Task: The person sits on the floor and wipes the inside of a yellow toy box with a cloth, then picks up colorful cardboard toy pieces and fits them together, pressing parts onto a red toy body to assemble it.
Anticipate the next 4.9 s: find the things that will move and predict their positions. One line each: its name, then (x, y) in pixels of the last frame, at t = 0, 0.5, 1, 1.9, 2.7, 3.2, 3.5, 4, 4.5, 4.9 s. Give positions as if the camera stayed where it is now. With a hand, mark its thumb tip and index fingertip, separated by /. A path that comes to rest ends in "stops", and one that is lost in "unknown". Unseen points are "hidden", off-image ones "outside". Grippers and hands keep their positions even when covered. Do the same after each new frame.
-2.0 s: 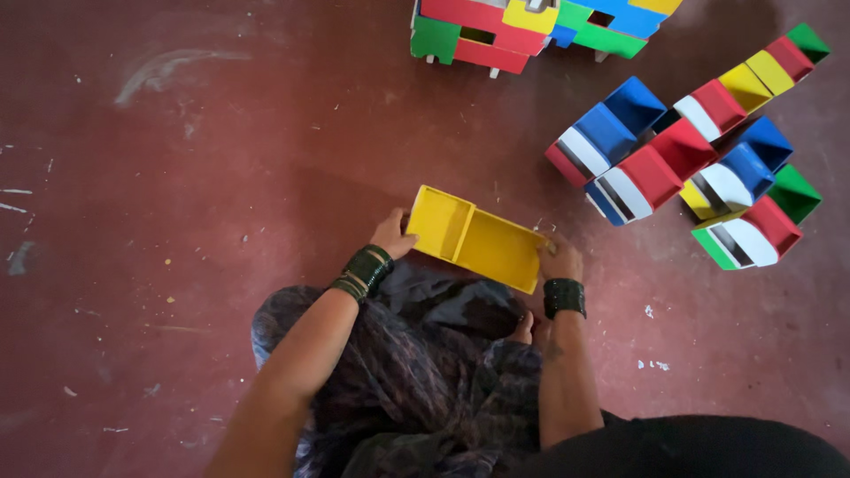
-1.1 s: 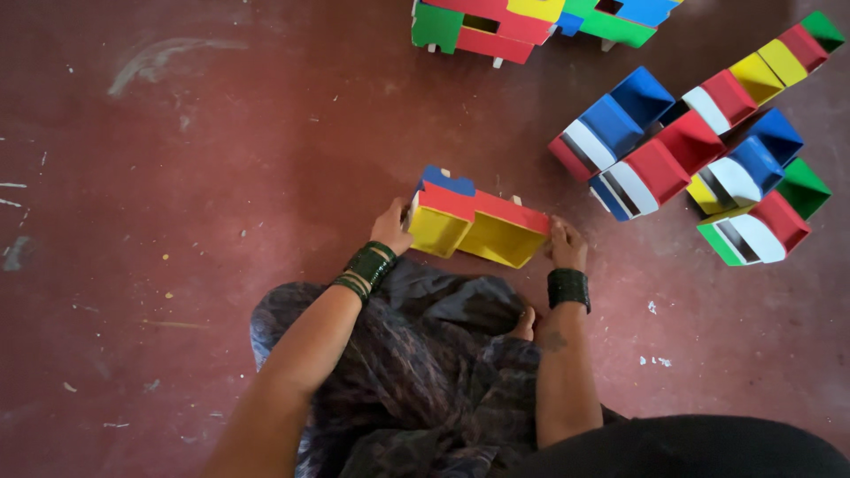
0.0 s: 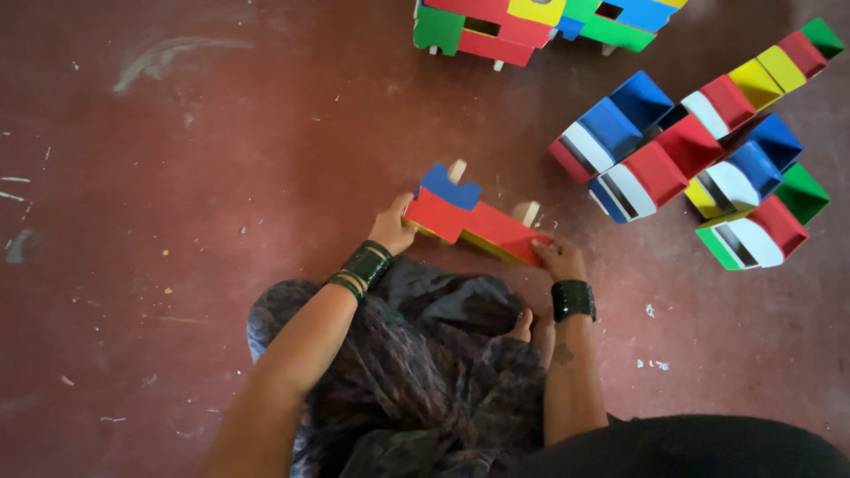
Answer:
yellow and red wooden toy truck body: (478, 219) (470, 219) (465, 239) (495, 189) stops
left hand: (418, 223)/(412, 191) (424, 230)/(412, 216) (416, 247)/(391, 224) (429, 235)/(432, 217) (420, 269)/(425, 256) (500, 343)/(489, 331) (495, 337)/(468, 320) (479, 326)/(454, 317) (531, 336)/(510, 325) (524, 330)/(515, 320)
right hand: (531, 239)/(536, 229) (524, 252)/(527, 231) (534, 234)/(532, 215) (514, 212)/(507, 218) (576, 237)/(572, 228) (604, 241)/(593, 221) (579, 239)/(568, 221) (567, 231)/(560, 221) (539, 243)/(533, 236) (495, 238)/(505, 216)

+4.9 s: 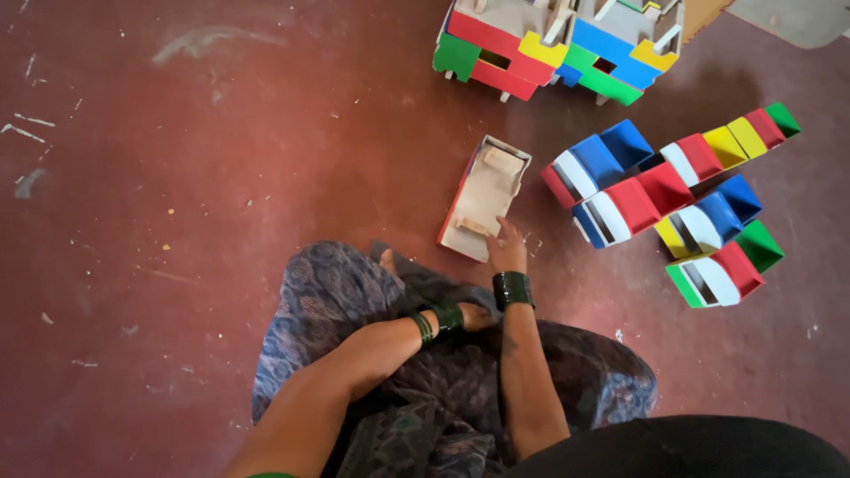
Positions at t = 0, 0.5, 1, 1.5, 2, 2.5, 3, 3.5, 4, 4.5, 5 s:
yellow and red wooden toy truck body: (485, 198) (483, 207) (495, 222) (504, 237) (497, 241) (494, 248) (495, 248) (490, 247) (482, 218) (466, 209) (460, 200)
left hand: (501, 320)/(493, 314) (463, 241)/(431, 224) (474, 243)/(449, 213) (466, 236)/(460, 206) (459, 240)/(452, 215) (457, 240)/(438, 211) (460, 223)/(439, 195) (459, 206)/(442, 192) (436, 180)/(426, 181) (430, 197)/(408, 170) (438, 204)/(428, 155)
right hand: (486, 228)/(497, 211) (468, 240)/(473, 229) (466, 260)/(471, 233) (461, 264)/(469, 232) (563, 247)/(565, 236) (564, 249)/(567, 249) (560, 251)/(556, 255) (550, 245)/(557, 247) (535, 243)/(549, 233) (514, 256)/(535, 226) (486, 256)/(509, 224)

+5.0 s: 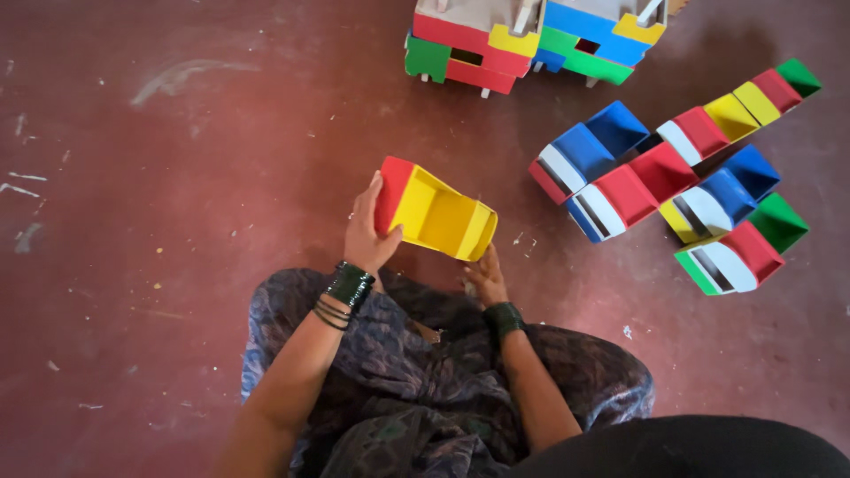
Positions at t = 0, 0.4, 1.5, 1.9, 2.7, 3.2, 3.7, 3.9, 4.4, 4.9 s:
yellow and red wooden toy truck body: (436, 211) (423, 206) (434, 225) (435, 229) (438, 229) (438, 228) (424, 224) (418, 219) (408, 220) (410, 216)
small whitish cloth: hidden hidden (496, 249) (488, 249) (493, 255) (466, 275) (467, 272) (481, 263) (452, 235) (437, 229)
left hand: (397, 226)/(377, 178) (380, 216)/(359, 168) (392, 236)/(383, 178) (398, 238)/(396, 180) (394, 236)/(397, 180) (391, 230)/(390, 178) (375, 226)/(367, 173) (373, 220)/(362, 167) (380, 221)/(367, 167) (384, 219)/(367, 166)
right hand: (463, 269)/(487, 232) (455, 269)/(475, 231) (492, 249)/(501, 240) (483, 254)/(492, 243) (492, 256)/(497, 246) (460, 274)/(471, 271) (463, 270)/(477, 263) (479, 262)/(485, 257) (459, 248)/(448, 233) (433, 259)/(432, 232)

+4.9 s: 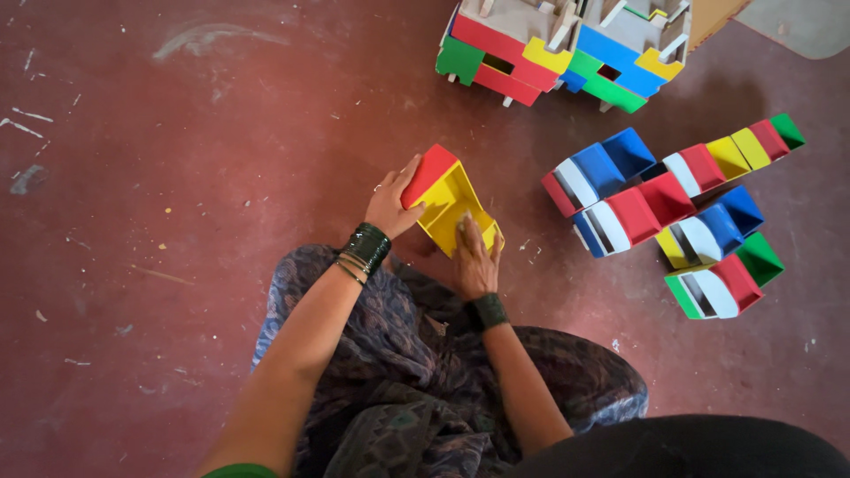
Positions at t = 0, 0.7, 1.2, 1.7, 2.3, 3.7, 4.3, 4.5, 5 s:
small whitish cloth: (465, 223) (461, 212) (436, 214) (450, 201) (440, 220) (474, 237) (491, 239) stops
right hand: (457, 252)/(460, 226) (453, 239)/(451, 213) (420, 256)/(436, 217) (449, 231)/(445, 204) (417, 262)/(431, 226) (480, 264)/(474, 246) (497, 253)/(502, 248) (492, 240)/(503, 236) (490, 244)/(492, 222)

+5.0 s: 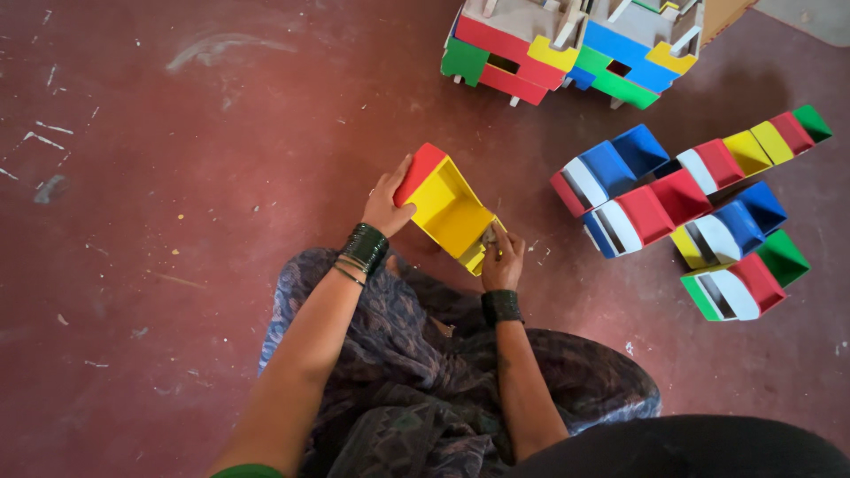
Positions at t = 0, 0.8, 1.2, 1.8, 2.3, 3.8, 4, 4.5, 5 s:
small whitish cloth: (490, 236) (491, 237) (491, 237) (485, 256) (480, 271) (488, 231) (481, 248) (474, 271) (500, 247)
left hand: (411, 207)/(406, 153) (413, 206)/(409, 152) (413, 207)/(409, 153) (407, 203)/(403, 152) (398, 204)/(400, 155) stops
right hand: (494, 245)/(495, 223) (492, 247)/(496, 226) (496, 247)/(494, 223) (490, 276)/(481, 253) (479, 283)/(470, 274) (495, 251)/(487, 227) (491, 265)/(479, 243) (481, 288)/(467, 273) (498, 253)/(508, 234)

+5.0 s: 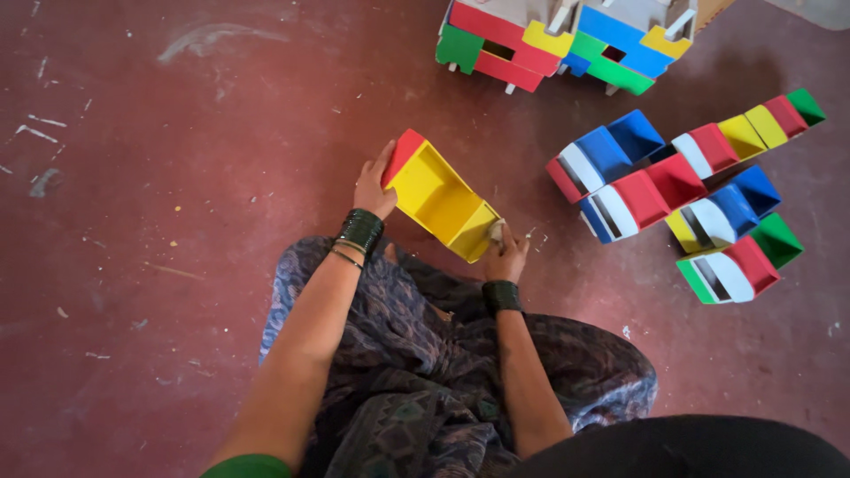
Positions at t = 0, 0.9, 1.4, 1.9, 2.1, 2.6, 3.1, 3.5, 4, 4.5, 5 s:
yellow and red wooden toy truck body: (440, 197) (442, 195) (443, 196) (444, 197) (444, 197) (444, 195) (442, 196) (444, 200) (446, 208) (451, 213) (453, 218)
small whitish cloth: (497, 232) (452, 254) (523, 254) (489, 243) (483, 244) (479, 234) (489, 225) (519, 233) (504, 251) (515, 250) (492, 239)
left hand: (390, 188)/(390, 140) (391, 186)/(394, 141) (388, 188)/(387, 140) (392, 190)/(392, 142) (392, 189)/(395, 142) (392, 188)/(393, 141) (392, 188)/(396, 140) (393, 188)/(398, 141) (397, 195)/(398, 151) (399, 205)/(408, 164) (412, 209)/(420, 175)
right hand: (495, 238)/(505, 219) (456, 256)/(455, 244) (523, 255)/(527, 242) (487, 250)/(494, 234) (482, 246)/(488, 232) (481, 240)/(485, 226) (491, 237)/(490, 218) (521, 236)/(525, 229) (505, 247)/(503, 241) (514, 245)/(519, 235) (498, 248)/(494, 229)

